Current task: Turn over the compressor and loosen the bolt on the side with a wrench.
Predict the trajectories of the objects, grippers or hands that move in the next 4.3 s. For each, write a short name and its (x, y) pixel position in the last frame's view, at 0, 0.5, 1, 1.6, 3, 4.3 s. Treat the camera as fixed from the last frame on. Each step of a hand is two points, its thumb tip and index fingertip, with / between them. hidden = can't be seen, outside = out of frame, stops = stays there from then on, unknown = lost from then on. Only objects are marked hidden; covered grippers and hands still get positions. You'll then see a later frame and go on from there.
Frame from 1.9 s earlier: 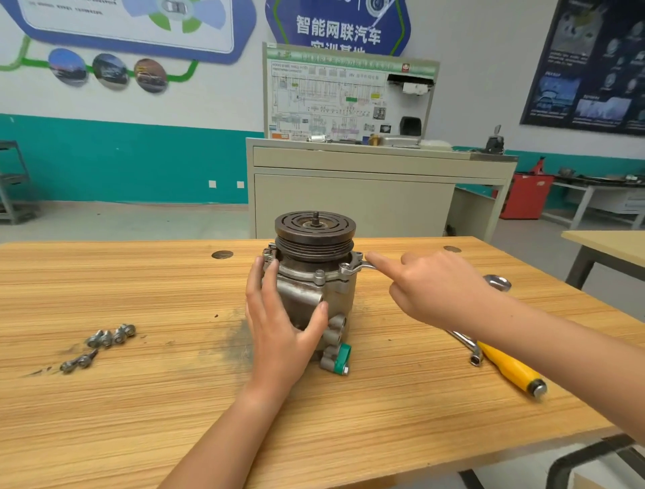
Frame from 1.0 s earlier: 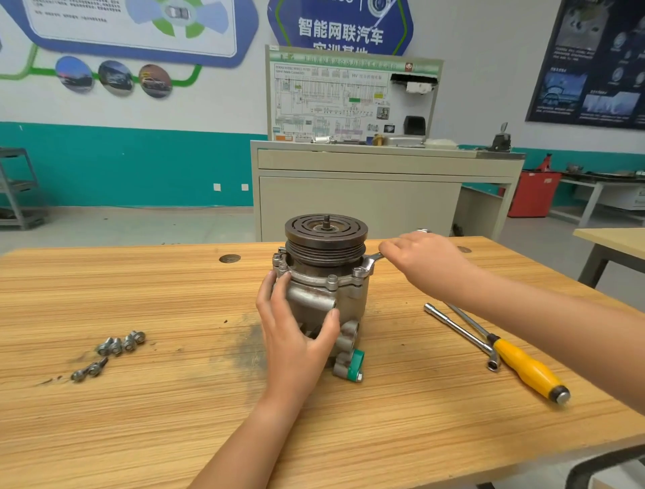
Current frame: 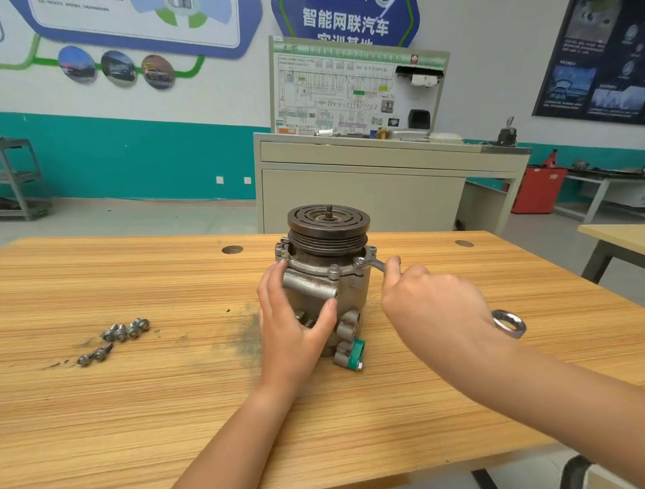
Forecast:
silver offset ring wrench: (423, 287) (379, 238) (419, 277) (417, 275) (421, 275) (432, 268)
right hand: (406, 283)/(378, 238) (392, 237)/(375, 232) (426, 278)/(400, 248) (421, 270)/(403, 258) (426, 273)/(387, 237) (433, 273)/(410, 245)

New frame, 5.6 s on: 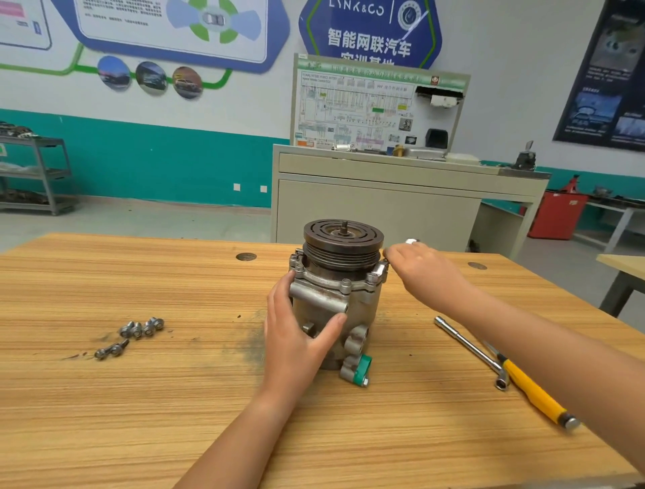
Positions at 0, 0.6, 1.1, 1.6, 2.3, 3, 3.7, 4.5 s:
silver offset ring wrench: (393, 257) (441, 298) (471, 305) (437, 302) (432, 304) (437, 247) (431, 278) (442, 297)
right hand: (408, 266)/(393, 258) (443, 296)/(409, 254) (444, 307)/(427, 291) (432, 311)/(427, 315) (434, 319)/(423, 292) (436, 262)/(426, 236) (433, 277)/(401, 255) (433, 294)/(396, 249)

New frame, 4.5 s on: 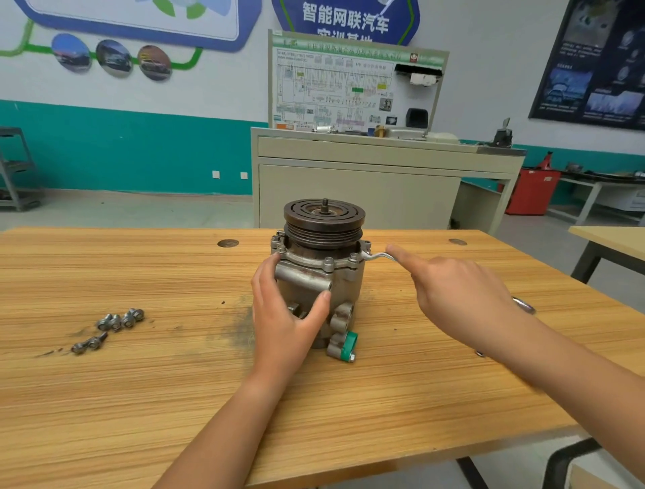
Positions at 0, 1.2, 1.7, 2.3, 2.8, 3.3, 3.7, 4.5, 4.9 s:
silver offset ring wrench: (423, 270) (426, 268) (420, 277) (415, 286) (413, 267) (424, 272) (421, 249) (408, 270) (415, 277)
left hand: (324, 292)/(281, 250) (330, 292)/(269, 249) (326, 294)/(267, 248) (327, 294)/(278, 251) (330, 294)/(271, 249) (328, 297)/(277, 251) (327, 298)/(278, 252) (312, 289)/(279, 247) (308, 289)/(276, 250)
right hand: (415, 267)/(378, 225) (414, 266)/(394, 229) (407, 272)/(381, 232) (407, 296)/(392, 276) (421, 267)/(395, 246) (407, 282)/(388, 242) (423, 252)/(385, 223) (399, 274)/(385, 239) (416, 273)/(395, 242)

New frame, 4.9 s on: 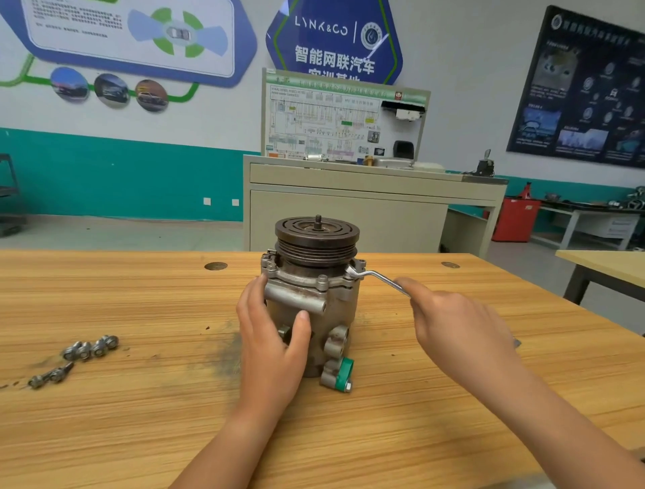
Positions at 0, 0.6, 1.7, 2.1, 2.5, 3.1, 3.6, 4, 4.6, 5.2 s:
silver offset ring wrench: (413, 296) (424, 289) (414, 291) (415, 295) (412, 280) (365, 252) (417, 270) (417, 282) (421, 274) (395, 232)
left hand: (300, 311)/(266, 268) (316, 320)/(280, 270) (324, 327)/(270, 278) (320, 322)/(269, 279) (326, 328)/(264, 272) (324, 328)/(265, 274) (324, 326)/(266, 276) (319, 326)/(262, 279) stops
right hand: (413, 292)/(391, 259) (397, 302)/(385, 255) (410, 291)/(401, 286) (422, 298)/(396, 275) (422, 293)/(406, 282) (377, 248)/(362, 244) (412, 269)/(407, 275) (424, 285)/(404, 273) (407, 268)/(394, 258) (394, 241)/(388, 231)

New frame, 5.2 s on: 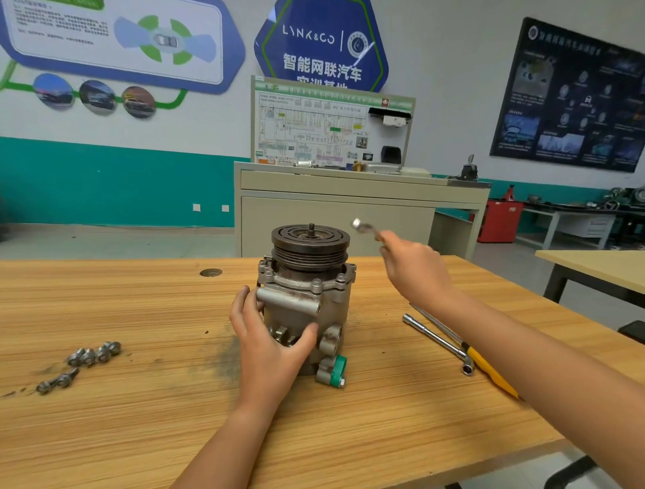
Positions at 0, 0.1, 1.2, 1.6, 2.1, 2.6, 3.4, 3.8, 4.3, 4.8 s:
silver offset ring wrench: (383, 238) (395, 245) (408, 280) (359, 253) (410, 278) (405, 287) (411, 274) (403, 287) (385, 284) (386, 337)
left hand: (313, 327)/(258, 282) (314, 326)/(258, 283) (313, 326)/(257, 283) (313, 327)/(257, 283) (313, 324)/(255, 284) (313, 324)/(254, 285) (315, 324)/(253, 283) (312, 323)/(252, 282) (311, 325)/(251, 284) (340, 268)/(341, 252)
right hand: (383, 245)/(377, 237) (396, 252)/(388, 237) (404, 288)/(381, 263) (372, 251)/(354, 243) (412, 275)/(381, 253) (398, 287)/(379, 256) (408, 268)/(390, 252) (394, 283)/(373, 268) (393, 283)/(387, 279) (370, 313)/(370, 324)

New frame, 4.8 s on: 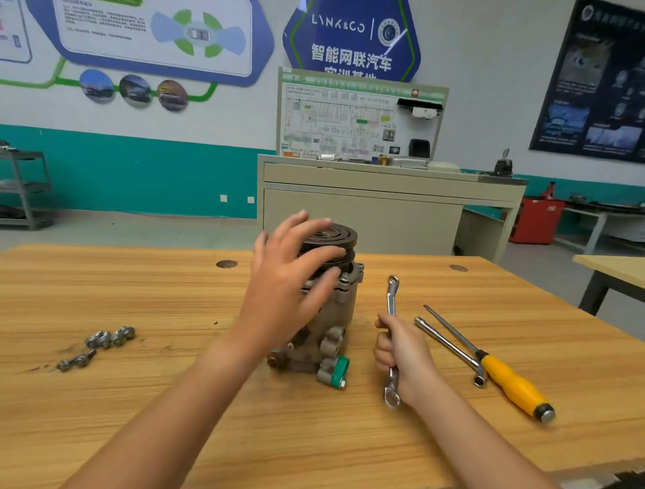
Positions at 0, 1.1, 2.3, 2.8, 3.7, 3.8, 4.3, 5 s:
silver offset ring wrench: (391, 341) (386, 337) (414, 285) (415, 276) (413, 287) (411, 297) (399, 290) (386, 246)
left hand: (341, 269)/(344, 252) (354, 271)/(351, 215) (311, 331)/(265, 277) (311, 328)/(267, 277) (308, 329)/(265, 279) (307, 328)/(265, 278) (306, 329)/(264, 279) (278, 307)/(220, 258)
right hand: (376, 314)/(376, 327) (378, 324)/(362, 317) (399, 287)/(382, 258) (406, 279)/(383, 256) (413, 290)/(380, 242) (410, 296)/(375, 247) (395, 295)/(366, 252) (394, 254)/(385, 243)

